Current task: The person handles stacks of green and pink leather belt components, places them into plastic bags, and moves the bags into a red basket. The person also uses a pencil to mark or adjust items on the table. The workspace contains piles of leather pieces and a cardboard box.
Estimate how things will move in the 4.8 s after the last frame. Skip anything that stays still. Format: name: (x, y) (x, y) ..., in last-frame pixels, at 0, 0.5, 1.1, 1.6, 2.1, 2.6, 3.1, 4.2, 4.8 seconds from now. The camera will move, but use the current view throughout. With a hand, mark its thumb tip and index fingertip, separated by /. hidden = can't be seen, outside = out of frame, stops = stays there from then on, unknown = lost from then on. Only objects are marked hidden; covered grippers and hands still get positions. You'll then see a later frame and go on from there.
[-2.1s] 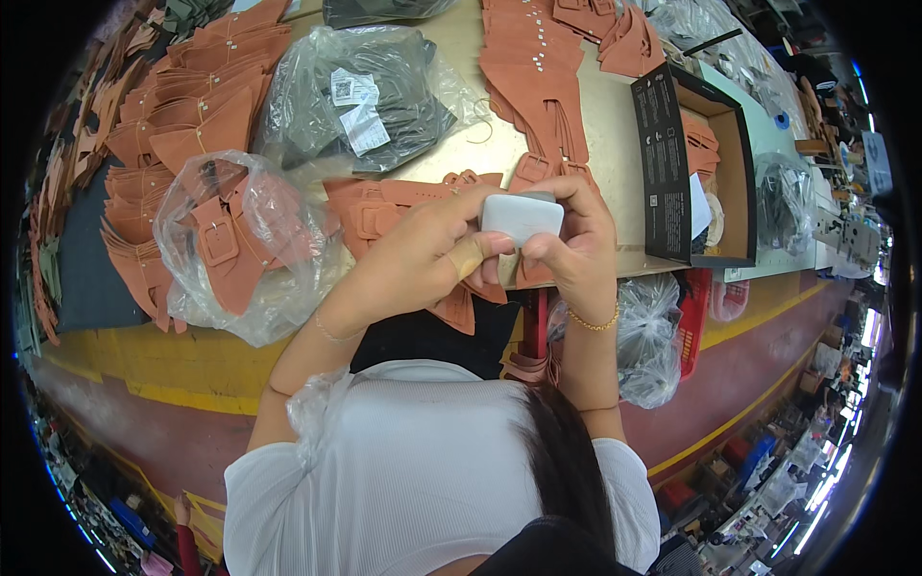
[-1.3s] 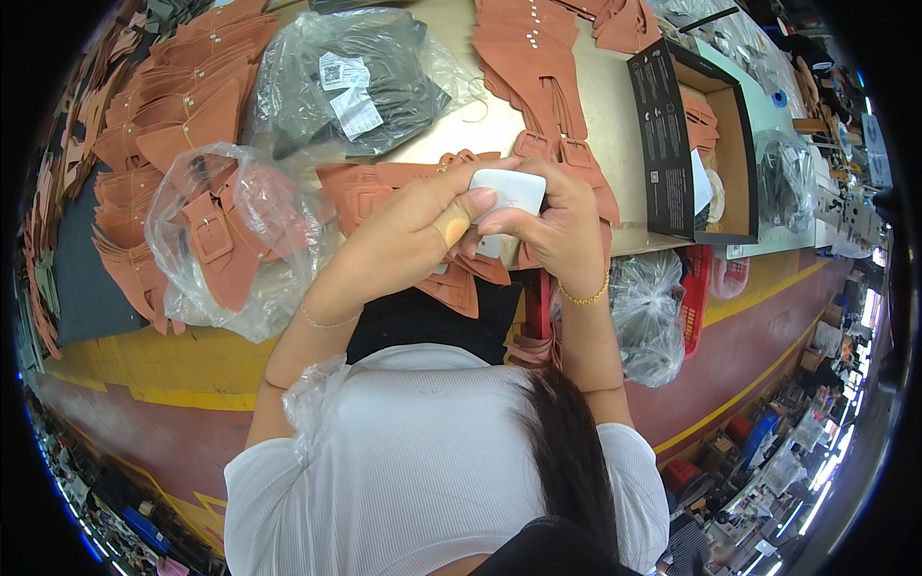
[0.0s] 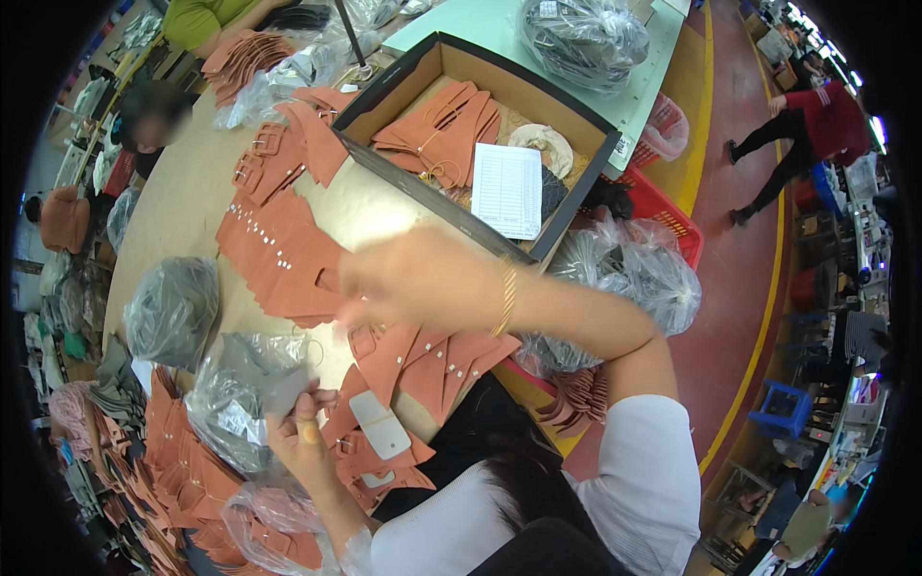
grey card tag (main piece): (288, 392) (301, 348) (315, 359) (324, 394) (342, 426) (332, 465) (351, 508) (236, 513) (341, 437)
grey card tag offcut: hidden hidden hidden hidden hidden hidden hidden (377, 450) (409, 292)
yellow and black pencil: (449, 197) (449, 197) (449, 189) (466, 136) (432, 148) (285, 488) (303, 522) (336, 501) (375, 300)
left hand: (302, 394)/(296, 380) (317, 364)/(300, 345) (311, 367)/(301, 353) (320, 403)/(297, 371) (334, 425)/(274, 393) (322, 463)/(320, 445) (333, 494)/(341, 484) (240, 477)/(253, 465) (346, 446)/(326, 418)
right hand: (348, 323)/(368, 292) (415, 172)/(414, 170) (431, 186)/(434, 184) (461, 121)/(456, 119) (443, 157)/(458, 121) (323, 446)/(319, 432) (347, 498)/(342, 481) (351, 458)/(371, 445) (388, 213)/(381, 246)

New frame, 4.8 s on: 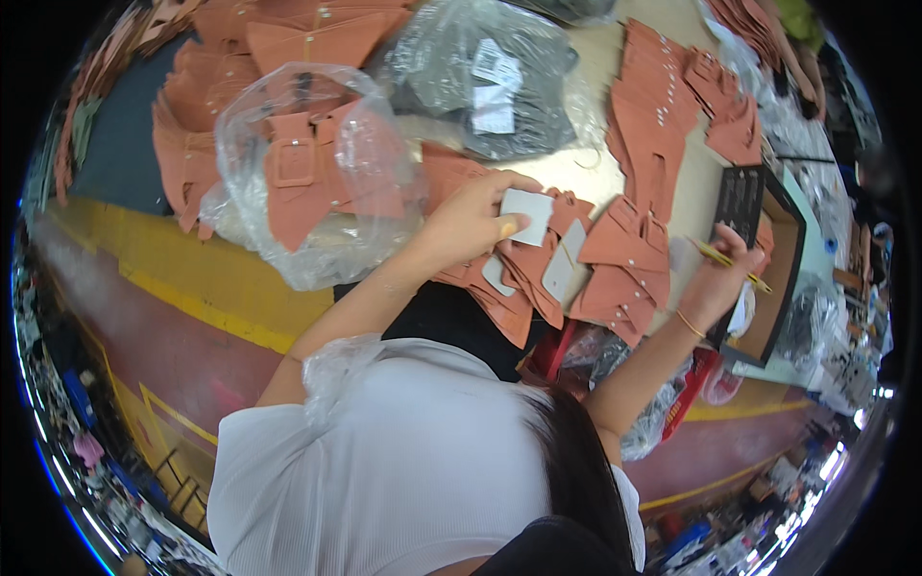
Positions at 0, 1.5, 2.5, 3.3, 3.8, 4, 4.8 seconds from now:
grey card tag (main piece): (526, 216) (519, 254) (518, 255) (435, 197) (353, 173) (348, 176) (326, 194)
yellow and black pencil: (729, 265) (580, 286) (589, 282) (541, 247) (404, 226) (388, 229) (384, 224)
clear plastic bag of pink belt pieces: (317, 173) (317, 173) (317, 173) (317, 173) (317, 173) (317, 173) (294, 178)
left hand: (526, 228)/(537, 190) (511, 284)/(526, 230) (515, 285)/(523, 230) (381, 234)/(380, 186) (343, 192)/(333, 184) (343, 193)/(335, 188) (281, 205)/(268, 188)
right hand: (753, 249)/(712, 228) (538, 240)/(548, 268) (546, 237)/(554, 261) (462, 194)/(466, 178) (379, 171)/(382, 154) (373, 177)/(375, 160) (345, 181)/(361, 150)

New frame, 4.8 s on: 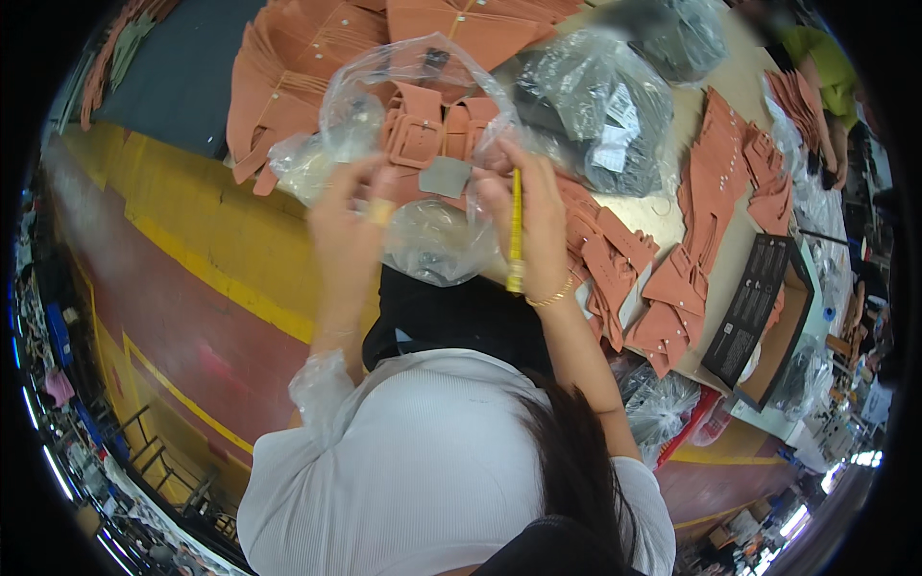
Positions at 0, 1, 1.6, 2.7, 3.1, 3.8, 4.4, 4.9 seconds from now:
yellow and black pencil: (516, 229) (618, 341) (758, 336) (607, 317) (618, 297) (465, 176) (517, 267) (765, 333)
clear plastic bag of pink belt pieces: (421, 156) (402, 153) (418, 157) (415, 160) (409, 162) (394, 174) (402, 146) (573, 159)
tagged bundle of pink buckle straps: (608, 259) (604, 265) (736, 219) (394, 185) (394, 185) hidden hidden hidden
tagged bundle of wide pink buckle pieces: (576, 252) (576, 252) (576, 252) (565, 254) (588, 231) (340, 138) (531, 168) (531, 168)
left hand: (390, 179)/(374, 156) (324, 136)/(334, 96) (337, 153)/(332, 89) (313, 150)/(323, 86) (322, 150)/(322, 82) (240, 170)/(244, 132) (215, 140)/(229, 69) (231, 168)/(229, 54)
right hand: (488, 177)/(504, 150) (615, 319)/(632, 293) (761, 263)/(773, 242) (591, 292)/(637, 281) (593, 272)/(664, 247) (437, 157)/(471, 113) (474, 267)/(522, 246) (722, 275)/(752, 267)

